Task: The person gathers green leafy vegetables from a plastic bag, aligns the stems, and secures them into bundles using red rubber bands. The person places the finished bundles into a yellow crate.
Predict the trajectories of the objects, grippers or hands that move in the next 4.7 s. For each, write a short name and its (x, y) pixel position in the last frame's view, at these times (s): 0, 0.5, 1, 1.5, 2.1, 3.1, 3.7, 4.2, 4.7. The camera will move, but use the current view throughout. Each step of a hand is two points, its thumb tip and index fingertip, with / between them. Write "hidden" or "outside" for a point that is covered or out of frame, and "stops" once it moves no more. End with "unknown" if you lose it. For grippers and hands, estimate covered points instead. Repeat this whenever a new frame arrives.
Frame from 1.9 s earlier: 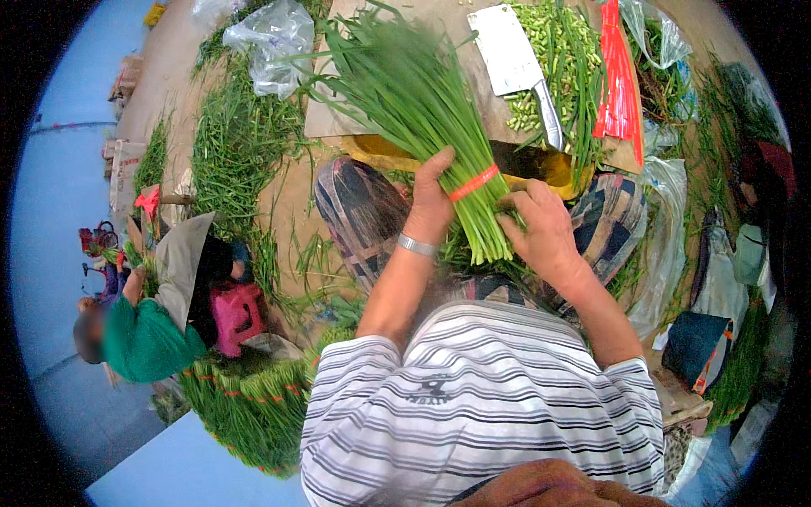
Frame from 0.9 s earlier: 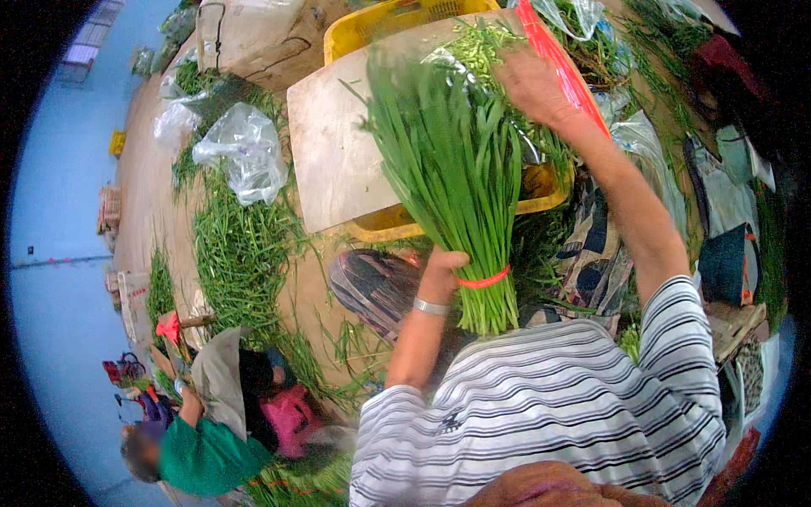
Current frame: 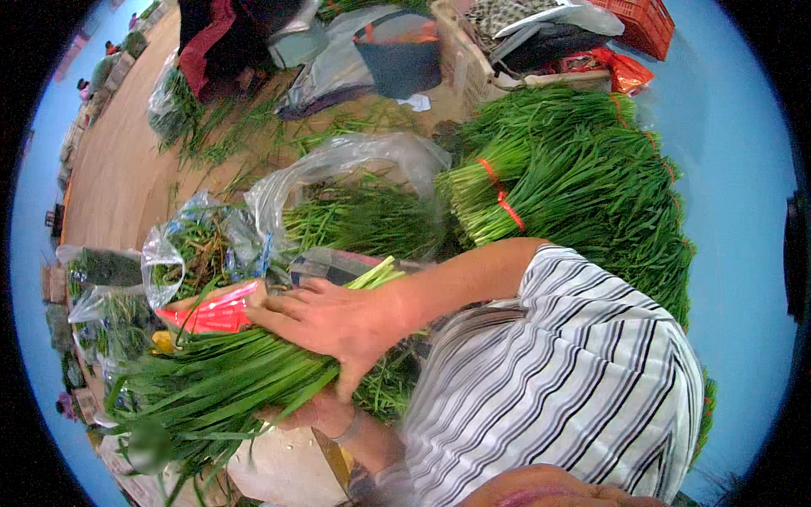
chive bundle tied with red band: (260, 370) (461, 155) (579, 108) (559, 112) (538, 104) (538, 104) hidden hidden hidden
left hand: (294, 364)/(244, 361) (279, 306)/(264, 253) (356, 283)/(329, 251) (349, 310)/(323, 282) (318, 350)/(297, 331) (326, 345)/(307, 334) (335, 348)/(319, 336) (329, 351)/(309, 341) (316, 362)/(294, 357)
right hand: (339, 371)/(253, 307) (510, 166)/(478, 112) (616, 139)/(602, 117) (612, 132)/(602, 116) (549, 108)/(550, 100) (551, 102)/(554, 91) (564, 89)/(572, 86) (539, 86)/(544, 77) (260, 275)/(257, 260)

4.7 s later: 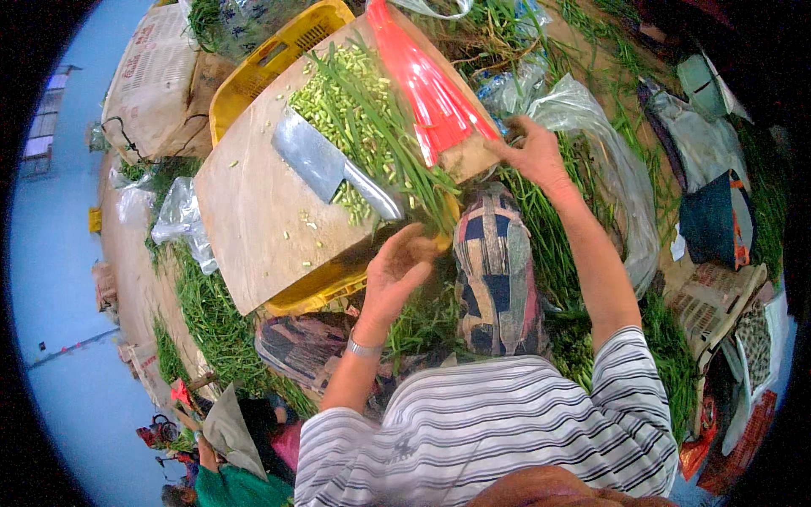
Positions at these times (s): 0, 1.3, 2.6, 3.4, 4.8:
red tape strip: hidden (468, 121) (273, 227) (251, 237) (272, 239)
left hand: (429, 266)/(419, 227) (490, 178)/(494, 160) (243, 251)/(247, 247) (301, 260)/(290, 235) (296, 238)/(276, 214)
right hand: (502, 139)/(514, 125) (505, 159)/(509, 166) (342, 173)/(362, 153) (310, 194)/(329, 183) (518, 174)/(526, 160)

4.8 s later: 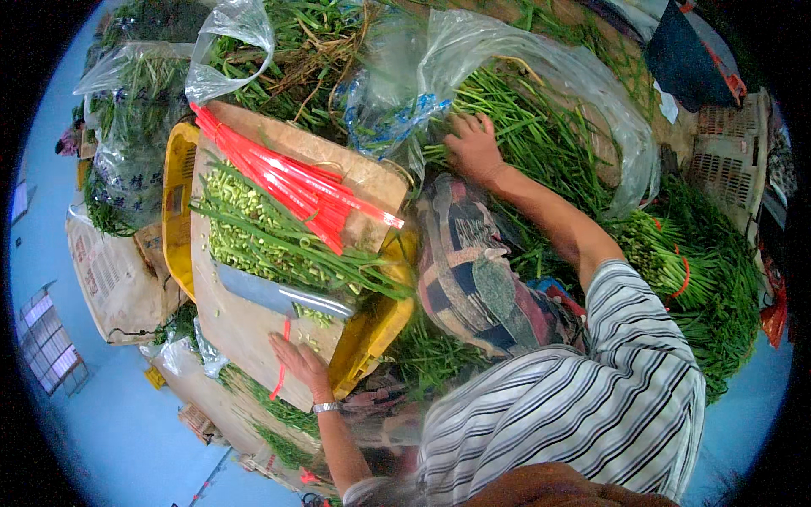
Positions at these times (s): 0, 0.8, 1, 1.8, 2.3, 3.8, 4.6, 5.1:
loose bunch of green chives: (513, 146) (507, 175) (513, 140) (511, 130) (506, 163) (515, 132) (551, 152) (546, 142)
left hand: (301, 343)/(274, 334) (304, 346)/(278, 336) (304, 347)/(277, 337) (304, 348)/(276, 338) (303, 347)/(276, 336) (303, 347)/(276, 337) (476, 203)/(480, 180) (536, 115)/(516, 91)
right hand: (455, 151)/(452, 132) (486, 160)/(489, 140) (491, 118)/(513, 95) (487, 86)/(497, 73) (482, 145)/(489, 120) (493, 106)/(503, 86) (534, 118)/(541, 99) (539, 136)/(539, 103)

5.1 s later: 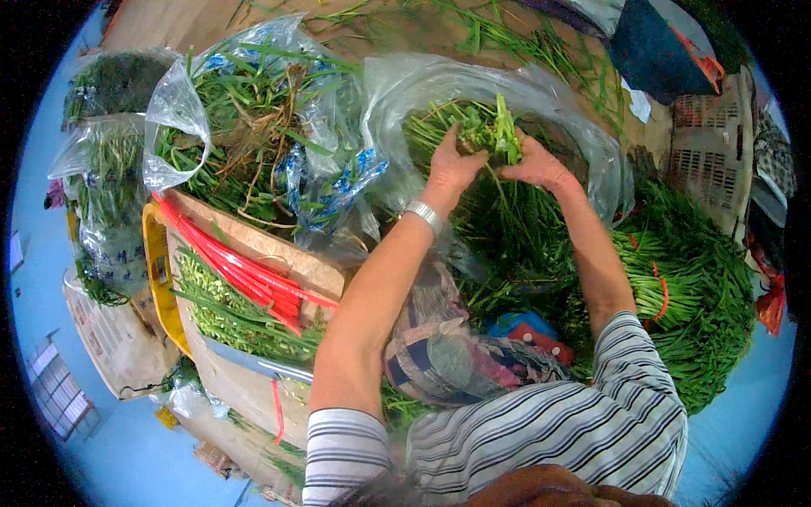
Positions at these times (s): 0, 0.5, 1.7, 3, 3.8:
loose bunch of green chives: (502, 177) (507, 181) (559, 194) (440, 422) (387, 367)
left hand: (486, 153)/(464, 127) (462, 164)/(458, 154) (437, 198)/(441, 160) (365, 434)/(417, 281) (262, 381)/(223, 282)
right hand: (492, 175)/(492, 135) (483, 166)/(486, 142) (581, 172)/(597, 154) (224, 344)/(228, 248) (441, 386)/(403, 291)

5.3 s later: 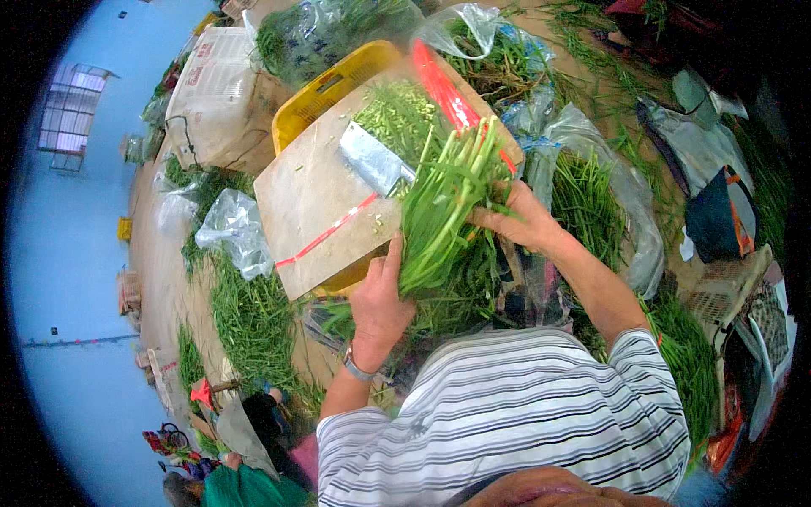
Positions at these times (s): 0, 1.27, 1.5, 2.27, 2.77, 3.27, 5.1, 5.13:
loose bunch of green chives: (446, 213) (375, 289) (386, 293) (376, 304) (375, 300) (398, 298) (378, 303) (378, 303)
left hand: (402, 293)/(397, 236) (321, 322)/(330, 302) (335, 319)/(349, 300) (366, 360)/(353, 328) (373, 352)/(367, 332) (396, 348)/(383, 315) (396, 358)/(398, 325) (396, 359)/(399, 325)
right hand: (473, 219)/(472, 188) (471, 205)/(461, 186) (443, 279)/(426, 254) (465, 256)/(435, 210) (453, 225)/(453, 211) (409, 237)/(403, 229) (419, 235)/(416, 243) (422, 230)/(420, 238)

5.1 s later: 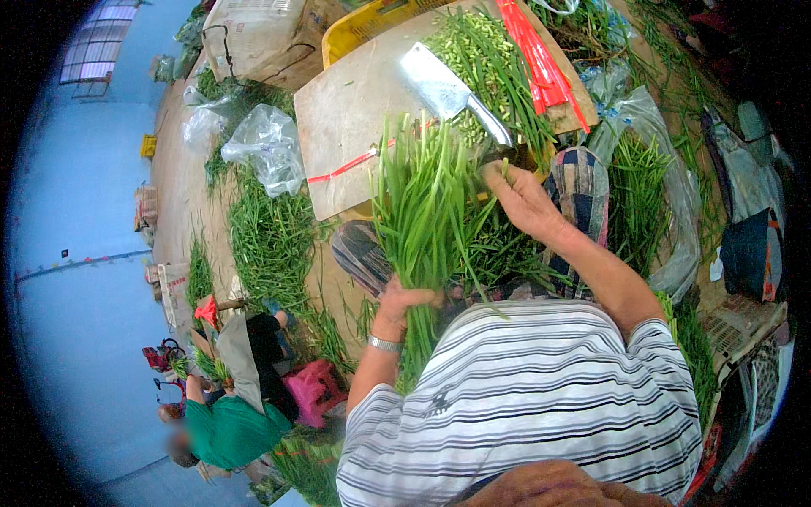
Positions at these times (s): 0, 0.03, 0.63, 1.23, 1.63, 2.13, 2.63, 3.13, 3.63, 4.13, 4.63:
loose bunch of green chives: (422, 234) (422, 235) (421, 230) (407, 235) (412, 235) (425, 229) (442, 224) (447, 224) (423, 242) (441, 248) (446, 247)
left hand: (431, 300)/(439, 263) (431, 300)/(439, 263) (428, 304)/(436, 262) (421, 294)/(425, 256) (425, 295)/(424, 260) (432, 298)/(436, 263) (457, 284)/(448, 254) (462, 286)/(452, 249) (449, 281)/(441, 244) (450, 280)/(447, 244) (445, 274)/(446, 243)
right hand: (486, 169)/(478, 177) (489, 164)/(483, 172) (476, 199)/(472, 170) (506, 208)/(503, 169) (506, 133)/(507, 137) (472, 174)/(468, 159) (474, 163)/(472, 146) (474, 172)/(468, 152) (463, 285)/(450, 267) (489, 196)/(488, 186) (489, 188)/(485, 168)

